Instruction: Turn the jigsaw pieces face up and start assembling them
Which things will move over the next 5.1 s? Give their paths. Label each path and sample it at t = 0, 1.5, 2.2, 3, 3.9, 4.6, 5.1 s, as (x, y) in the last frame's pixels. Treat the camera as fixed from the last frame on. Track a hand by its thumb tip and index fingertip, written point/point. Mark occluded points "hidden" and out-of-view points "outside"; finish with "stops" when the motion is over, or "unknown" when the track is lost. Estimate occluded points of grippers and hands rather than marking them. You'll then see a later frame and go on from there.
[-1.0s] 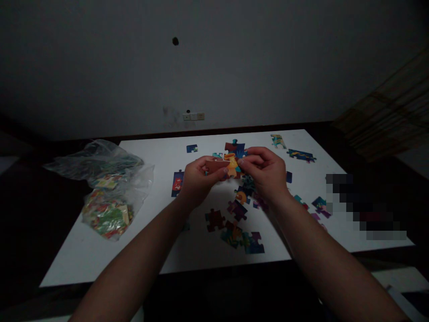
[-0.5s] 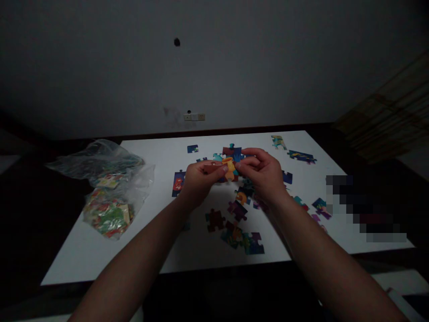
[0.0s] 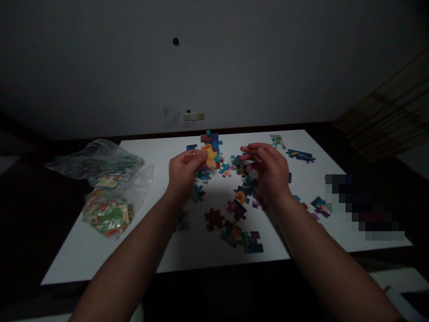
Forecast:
orange and brown jigsaw section: (206, 158) (196, 155) (218, 172) (220, 174) (226, 181) (224, 185) (223, 183)
red and blue jigsaw piece: (211, 140) (199, 139) (226, 164) (226, 160) (231, 172) (228, 172) (226, 171)
blue jigsaw piece with green patch: hidden (214, 161) (209, 155) (215, 143) (230, 150) (237, 152) hidden
left hand: (208, 154)/(204, 158) (197, 151)/(195, 154) (223, 171)/(218, 177) (223, 171)/(219, 174) (226, 179)/(223, 187) (224, 179)/(220, 179) (215, 185)/(212, 179)
right hand: (252, 150)/(249, 149) (217, 164)/(210, 162) (211, 156)/(211, 153) (216, 142)/(220, 142) (232, 145)/(227, 146) (234, 144)/(234, 151) (225, 173)/(226, 169)

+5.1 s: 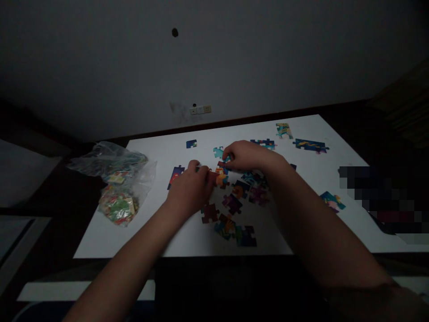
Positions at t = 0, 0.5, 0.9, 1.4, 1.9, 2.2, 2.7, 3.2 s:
left hand: (211, 180)/(210, 174) (232, 213)/(227, 189) (235, 213)/(230, 192) (234, 216)/(231, 193) (234, 215)/(231, 192) (234, 215)/(231, 192) (213, 195)/(220, 184) (196, 182)/(209, 170)
right hand: (223, 167)/(224, 163) (223, 170)/(215, 168) (223, 172)/(217, 170) (221, 168)/(217, 168) (222, 171)/(216, 170) (221, 171)/(216, 171) (218, 159)/(215, 161) (227, 157)/(222, 157)

